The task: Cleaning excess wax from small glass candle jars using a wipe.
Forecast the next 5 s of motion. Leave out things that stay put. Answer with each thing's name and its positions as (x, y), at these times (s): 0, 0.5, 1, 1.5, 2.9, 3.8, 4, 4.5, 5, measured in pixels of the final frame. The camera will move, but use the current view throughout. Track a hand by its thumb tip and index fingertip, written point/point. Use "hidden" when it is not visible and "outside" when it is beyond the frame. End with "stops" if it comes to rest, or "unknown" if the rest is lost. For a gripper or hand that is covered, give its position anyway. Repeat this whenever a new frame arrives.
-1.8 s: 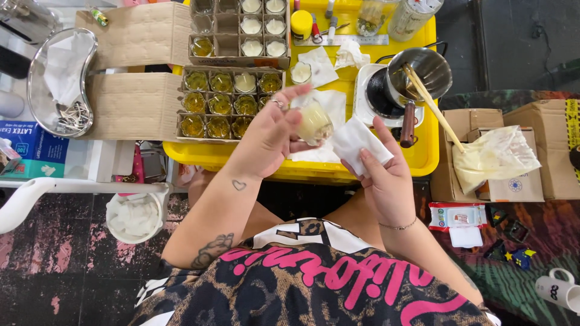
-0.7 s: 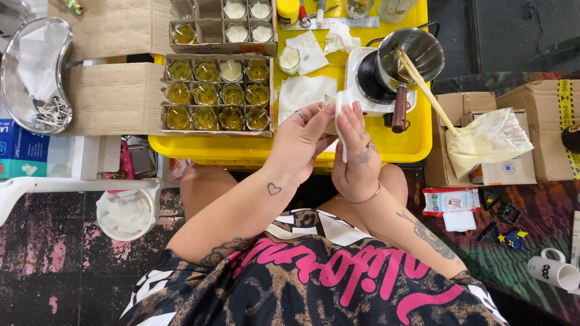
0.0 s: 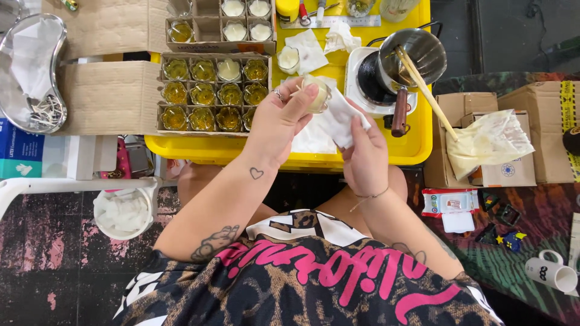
small glass candle jar with cream wax: (314, 94) (318, 105) (300, 112) (301, 118) (306, 124) (299, 114) (292, 120) (307, 115) (299, 117)
folded white wipe: (344, 118) (346, 118) (342, 112) (341, 119) (341, 127) (345, 135) (350, 131) stops
left hand: (310, 90)/(311, 82) (330, 119)/(314, 88) (306, 128)/(298, 97) (294, 119)/(301, 102) (307, 136)/(306, 111) (300, 117)/(300, 99) (281, 111)/(297, 106) (320, 128)/(304, 101) (306, 127)/(295, 104)
right hand: (357, 118)/(348, 101) (362, 114)/(344, 95) (369, 108)/(348, 90) (356, 117)/(347, 111) (354, 119)/(336, 102) (362, 124)/(342, 109) (373, 124)/(351, 107) (364, 125)/(359, 96) (372, 126)/(356, 104)

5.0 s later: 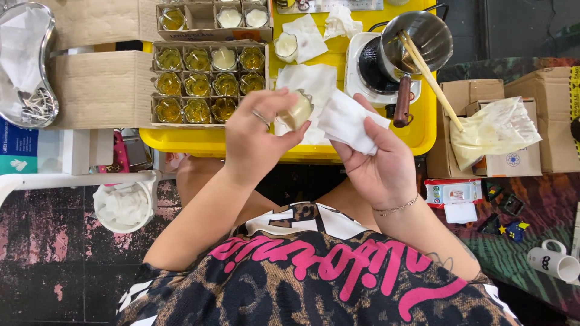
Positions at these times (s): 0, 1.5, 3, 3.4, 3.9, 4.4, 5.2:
small glass candle jar with cream wax: (296, 110) (307, 99) (311, 103) (311, 102) (300, 105) (295, 114) (297, 115)
folded white wipe: (350, 122) (337, 120) (353, 117) (342, 121) (350, 114) (351, 114) (360, 107)
left hand: (305, 120)/(292, 96) (321, 107)/(305, 85) (315, 107)/(310, 87) (318, 107)/(308, 86) (290, 90)/(304, 91) (278, 87)/(312, 103) (275, 89)/(312, 102)
right hand: (373, 118)/(356, 96) (332, 123)/(322, 107) (343, 115)/(342, 108) (334, 120)/(331, 110) (350, 114)/(340, 105) (355, 116)/(350, 104) (367, 116)/(372, 83)

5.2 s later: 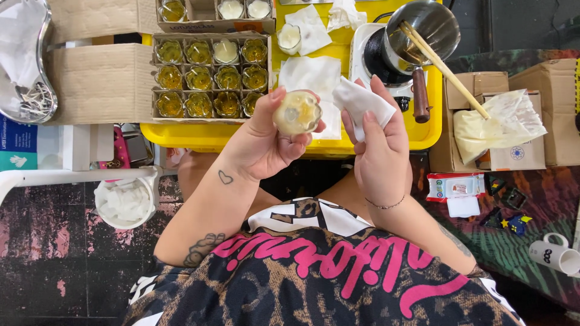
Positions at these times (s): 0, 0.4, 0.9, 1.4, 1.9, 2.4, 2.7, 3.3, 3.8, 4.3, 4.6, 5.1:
small glass candle jar with cream wax: (297, 113) (303, 111) (305, 96) (311, 94) (263, 85) (281, 107) (288, 105) (294, 96) (285, 123) (288, 156) (308, 149) (312, 150)
folded white wipe: (362, 105) (366, 103) (355, 104) (344, 113) (341, 110) (323, 120) (313, 116) (315, 131) (363, 139) (365, 148) (362, 141) (361, 133)
left hand: (275, 87)/(313, 100) (284, 92)/(303, 90) (317, 107)/(300, 80) (325, 112)/(313, 95) (276, 102)/(244, 80) (262, 109)/(270, 92) (281, 108)/(273, 95) (267, 89)/(295, 86) (254, 101)/(303, 104) (257, 140)/(322, 116) (318, 167)/(307, 101) (327, 167)/(317, 93)
right hand: (370, 114)/(375, 80) (374, 109)/(370, 89) (372, 108)/(370, 80) (366, 106)/(353, 80) (378, 102)/(356, 78) (344, 104)/(334, 86) (327, 105)/(323, 77) (293, 148)/(321, 91) (362, 135)/(361, 116) (369, 132)/(360, 123) (371, 124)/(361, 116) (350, 136)/(367, 110)

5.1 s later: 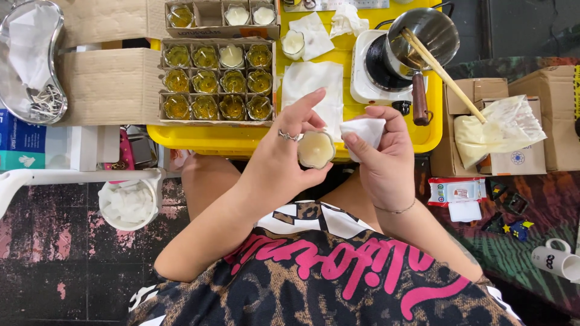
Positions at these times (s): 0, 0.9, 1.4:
folded white wipe: (363, 134) (387, 139) (360, 127)
left hand: (330, 167)/(321, 93) (315, 144)/(306, 117) (338, 172)/(295, 86)
right hand: (352, 137)/(369, 112) (384, 139)/(407, 126) (361, 129)/(373, 104)

